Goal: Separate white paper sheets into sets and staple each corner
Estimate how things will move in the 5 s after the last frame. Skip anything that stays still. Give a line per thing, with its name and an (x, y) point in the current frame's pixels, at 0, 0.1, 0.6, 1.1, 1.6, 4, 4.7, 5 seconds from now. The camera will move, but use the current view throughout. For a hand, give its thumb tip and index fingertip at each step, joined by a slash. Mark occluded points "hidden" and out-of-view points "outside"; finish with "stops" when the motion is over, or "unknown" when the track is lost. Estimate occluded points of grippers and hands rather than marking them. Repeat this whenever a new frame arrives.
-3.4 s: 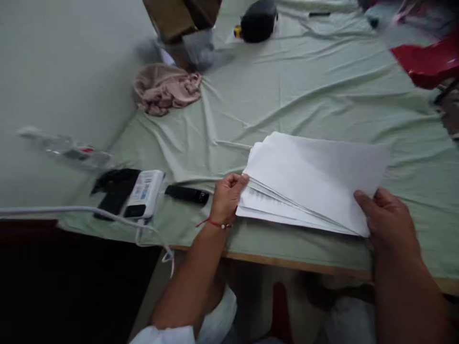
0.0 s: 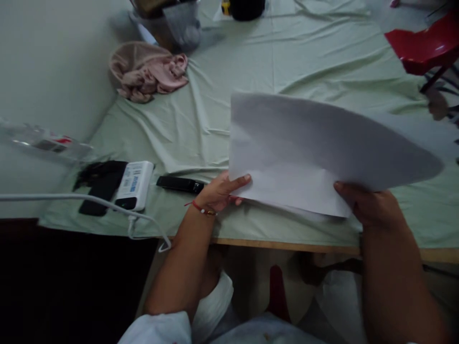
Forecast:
stack of white paper sheets: (312, 155) (310, 159) (308, 175) (304, 177) (302, 168) (261, 169) (256, 168) (253, 171)
left hand: (254, 176)/(250, 178) (259, 182)/(250, 184) (262, 192)/(255, 193) (255, 192)/(251, 194) (247, 191)/(244, 190) (189, 179)/(191, 172) (187, 180)/(192, 172) (193, 182)/(197, 176)

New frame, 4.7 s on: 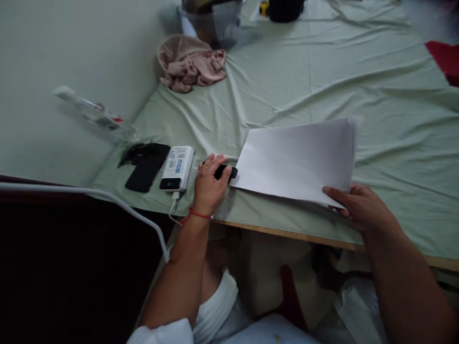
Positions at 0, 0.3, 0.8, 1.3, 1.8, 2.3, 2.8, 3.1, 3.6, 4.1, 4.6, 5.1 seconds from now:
stack of white paper sheets: (298, 162) (294, 165) (330, 155) (351, 161) (363, 155) (370, 146) (388, 143) (359, 154) (347, 170) (336, 175) (346, 174) (350, 170)
left hand: (228, 168)/(231, 160) (232, 170)/(235, 165) (251, 162)/(251, 156) (294, 167)/(287, 175) (304, 154)/(291, 169) (306, 150)/(293, 164) (293, 144)/(288, 161) (295, 145)/(291, 157) (300, 160)/(289, 159) (288, 164)/(281, 163) (282, 165)/(270, 156) (283, 160)/(274, 159)
right hand: (319, 189)/(331, 199) (320, 185)/(325, 193) (362, 184)/(369, 181) (387, 180)/(389, 178) (396, 173)/(397, 171) (398, 170)/(408, 174) (401, 167)/(408, 171) (388, 170)/(387, 174) (384, 173)/(382, 170) (380, 175)/(375, 172) (396, 176)/(391, 172) (396, 175)/(396, 172)

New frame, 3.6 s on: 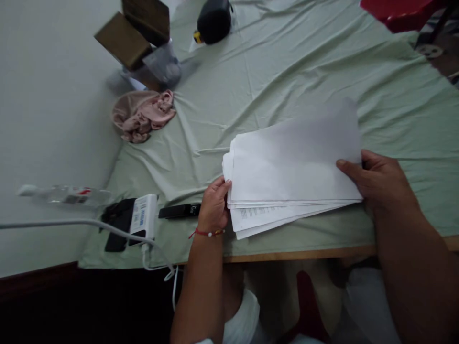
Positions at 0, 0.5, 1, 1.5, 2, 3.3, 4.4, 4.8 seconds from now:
left hand: (240, 180)/(237, 178) (235, 185)/(233, 185) (233, 187)/(224, 179) (232, 181)/(228, 181) (234, 185)/(222, 177) (233, 183)/(216, 176) (238, 184)/(230, 178) (234, 184)/(227, 179)
right hand: (334, 163)/(335, 158) (336, 164)/(334, 159) (351, 160)/(348, 155) (346, 161)/(349, 156) (345, 163)/(351, 157) (352, 160)/(352, 155) (344, 159)/(345, 155) (357, 155)/(360, 151)

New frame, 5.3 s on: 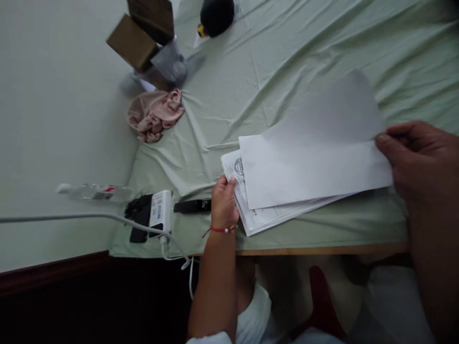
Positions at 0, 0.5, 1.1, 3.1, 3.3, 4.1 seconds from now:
stack of white paper sheets: (308, 164) (311, 158) (304, 166) (318, 181) (317, 209) (310, 123)
left hand: (241, 176)/(237, 174) (240, 177)/(236, 174) (241, 174)/(238, 173) (248, 187)/(240, 182) (248, 197)/(251, 183) (250, 186)/(250, 177)
right hand: (373, 141)/(378, 134) (385, 128)/(395, 127) (363, 146)/(366, 142) (352, 172)/(351, 172) (353, 168)/(342, 173) (361, 150)/(372, 137)

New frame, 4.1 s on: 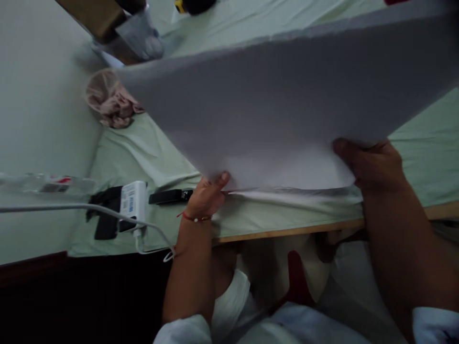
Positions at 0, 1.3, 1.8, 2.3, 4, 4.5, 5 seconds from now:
stack of white paper sheets: (287, 115) (290, 146) (294, 170) (300, 134) (287, 129) (280, 138) (277, 140)
left hand: (230, 173)/(231, 166) (233, 176)/(223, 169) (237, 182)/(238, 177) (234, 176)/(228, 171) (251, 174)/(241, 173) (251, 177)/(243, 180) (242, 183)/(238, 182)
right hand: (328, 142)/(338, 132) (315, 163)/(326, 150) (319, 160)/(314, 158) (317, 156)/(326, 153) (347, 127)/(349, 155) unknown

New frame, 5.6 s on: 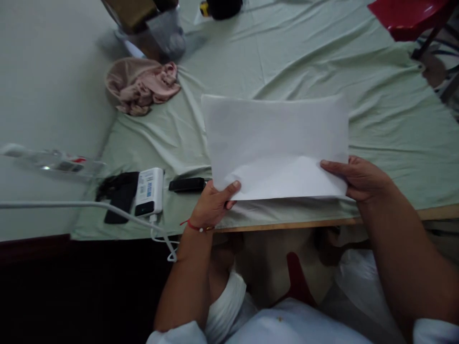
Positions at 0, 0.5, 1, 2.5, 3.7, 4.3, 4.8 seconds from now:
stack of white paper sheets: (276, 147) (271, 152) (268, 151) hidden (319, 121) (300, 154) (308, 142)
left hand: (245, 182)/(237, 185) (222, 177)/(216, 185) (181, 173)/(179, 177) (196, 175)/(199, 170) (282, 186)/(280, 195) (261, 159)/(253, 159) (254, 152)/(246, 165)
right hand: (316, 165)/(317, 161) (297, 167)/(307, 172) (292, 165)/(307, 169) unknown

